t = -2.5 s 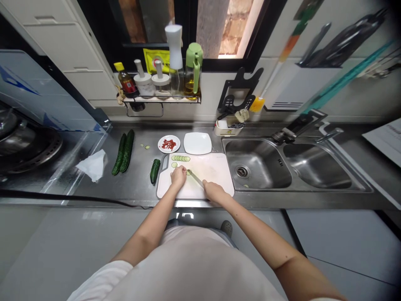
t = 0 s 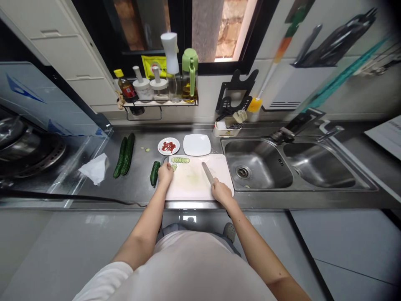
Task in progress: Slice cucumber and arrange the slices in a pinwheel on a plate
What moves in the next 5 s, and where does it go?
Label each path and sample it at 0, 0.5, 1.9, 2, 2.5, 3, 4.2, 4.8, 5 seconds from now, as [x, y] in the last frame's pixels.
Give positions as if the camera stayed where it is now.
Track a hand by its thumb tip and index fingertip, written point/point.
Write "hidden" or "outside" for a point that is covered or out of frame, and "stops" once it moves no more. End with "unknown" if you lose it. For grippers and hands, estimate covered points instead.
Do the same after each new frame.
kitchen knife: [210, 176] [210, 176] [209, 177] [209, 177] [208, 181] [203, 188] [202, 188] [201, 186] [200, 185]
left hand: [171, 168]/[171, 166] [178, 165]/[178, 164] [189, 174]/[189, 173] [187, 175]/[188, 174] [185, 174]/[186, 172] stops
right hand: [214, 185]/[214, 184] [215, 185]/[214, 184] [215, 186]/[213, 184] [215, 186]/[213, 183] [213, 188]/[213, 188] [211, 195]/[211, 195] [209, 195]/[209, 194] [208, 192]/[207, 192] [207, 192]/[206, 192]

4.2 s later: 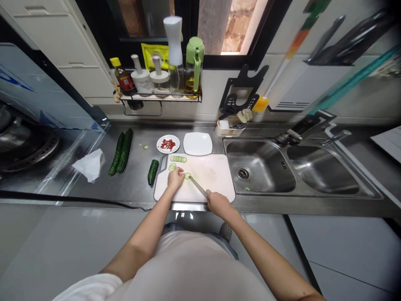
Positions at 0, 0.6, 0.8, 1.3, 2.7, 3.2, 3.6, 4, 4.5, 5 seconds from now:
kitchen knife: [201, 190] [200, 188] [199, 187] [199, 187] [198, 182] [200, 184] [205, 189] [211, 182] [210, 178] [210, 177]
cucumber slice: [187, 176] [187, 176] [187, 176] [186, 176] [188, 176] [188, 176] [188, 176] [188, 176] [189, 175] [173, 171]
left hand: [182, 175]/[183, 172] [182, 175]/[183, 172] [182, 175]/[183, 171] [183, 174]/[183, 171] [183, 174]/[183, 171] [183, 175]/[183, 172] [182, 175]/[183, 172] [188, 176]/[186, 172] [186, 176]/[187, 175] [171, 172]/[172, 169]
right hand: [209, 198]/[208, 197] [208, 195]/[207, 195] [207, 195]/[205, 194] [208, 197]/[204, 194] [209, 188]/[206, 187] [212, 192]/[208, 190] [214, 198]/[213, 196] [216, 190]/[217, 189] [215, 186]/[215, 186] [214, 185]/[214, 185]

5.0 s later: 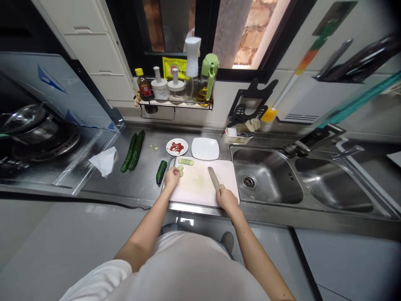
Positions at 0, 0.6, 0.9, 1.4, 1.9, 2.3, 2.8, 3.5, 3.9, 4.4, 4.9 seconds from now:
kitchen knife: [216, 181] [215, 181] [215, 182] [215, 181] [214, 181] [213, 180] [214, 181] [210, 192] [209, 190] [208, 189] [206, 188]
cucumber slice: hidden hidden hidden [191, 162] [191, 164] [195, 175] [196, 178] stops
left hand: [178, 173]/[179, 171] [176, 173]/[177, 172] [181, 171]/[181, 168] [190, 163]/[190, 160] [188, 163]/[190, 162] [191, 173]/[193, 171] stops
right hand: [219, 190]/[219, 190] [219, 190]/[219, 190] [219, 190]/[219, 190] [219, 190]/[219, 190] [219, 190]/[219, 190] [218, 190]/[218, 190] [219, 190]/[219, 190] [215, 200]/[216, 200] [215, 199]/[215, 198] [214, 197]/[213, 197] [214, 195]/[212, 194]

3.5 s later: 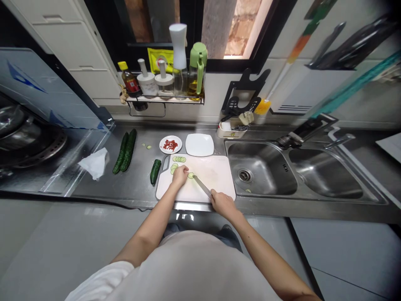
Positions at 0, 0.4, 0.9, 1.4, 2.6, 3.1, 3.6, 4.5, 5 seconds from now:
kitchen knife: [206, 189] [204, 187] [203, 185] [202, 184] [202, 183] [201, 181] [202, 182] [214, 177] [213, 177]
right hand: [211, 196]/[212, 197] [211, 195]/[211, 194] [210, 194]/[210, 193] [210, 192]/[208, 190] [210, 191]/[208, 190] [213, 189]/[208, 187] [213, 190]/[209, 188] [217, 185]/[217, 183] [217, 185]/[217, 184]

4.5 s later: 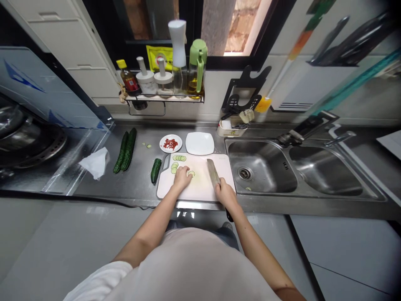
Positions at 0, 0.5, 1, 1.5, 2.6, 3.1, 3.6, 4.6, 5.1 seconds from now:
kitchen knife: [214, 176] [213, 175] [213, 174] [212, 173] [212, 173] [212, 173] [212, 173] [212, 173] [207, 187]
cucumber slice: [192, 174] [192, 173] [194, 175] [175, 171] hidden hidden hidden hidden hidden
cucumber slice: hidden hidden hidden hidden [183, 158] [184, 158] [188, 162] [191, 174] [191, 174]
left hand: [190, 174]/[189, 169] [191, 174]/[190, 172] [193, 175]/[191, 175] [175, 171]/[174, 172] [182, 160]/[182, 155] [181, 159]/[182, 156] [185, 162]/[186, 160] [187, 171]/[188, 170] [189, 172]/[188, 170]
right hand: [218, 184]/[218, 182] [217, 183]/[217, 182] [217, 184]/[216, 181] [217, 183]/[216, 182] [217, 183]/[216, 182] [217, 184]/[216, 181] [217, 184]/[216, 181] [217, 183]/[216, 181] [214, 195]/[213, 194]

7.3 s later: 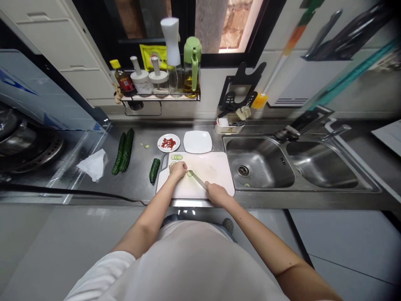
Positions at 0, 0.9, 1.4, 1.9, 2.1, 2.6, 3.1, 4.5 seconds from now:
kitchen knife: [200, 181] [201, 179] [200, 178] [200, 179] [201, 180] [210, 178] [212, 175] [210, 174]
cucumber slice: [190, 173] [190, 174] [190, 173] [189, 173] [190, 173] [190, 173] [191, 173] [172, 170]
left hand: [187, 170]/[186, 169] [186, 170]/[186, 169] [186, 170]/[186, 169] [186, 170]/[186, 168] [186, 170]/[186, 169] [188, 171]/[187, 169] [189, 172]/[189, 171] [173, 169]/[173, 168]
right hand: [208, 190]/[206, 188] [212, 188]/[208, 185] [211, 187]/[207, 185] [212, 189]/[207, 186] [212, 190]/[208, 187] [216, 187]/[215, 185] [215, 183]/[216, 182] [215, 185]/[214, 180]

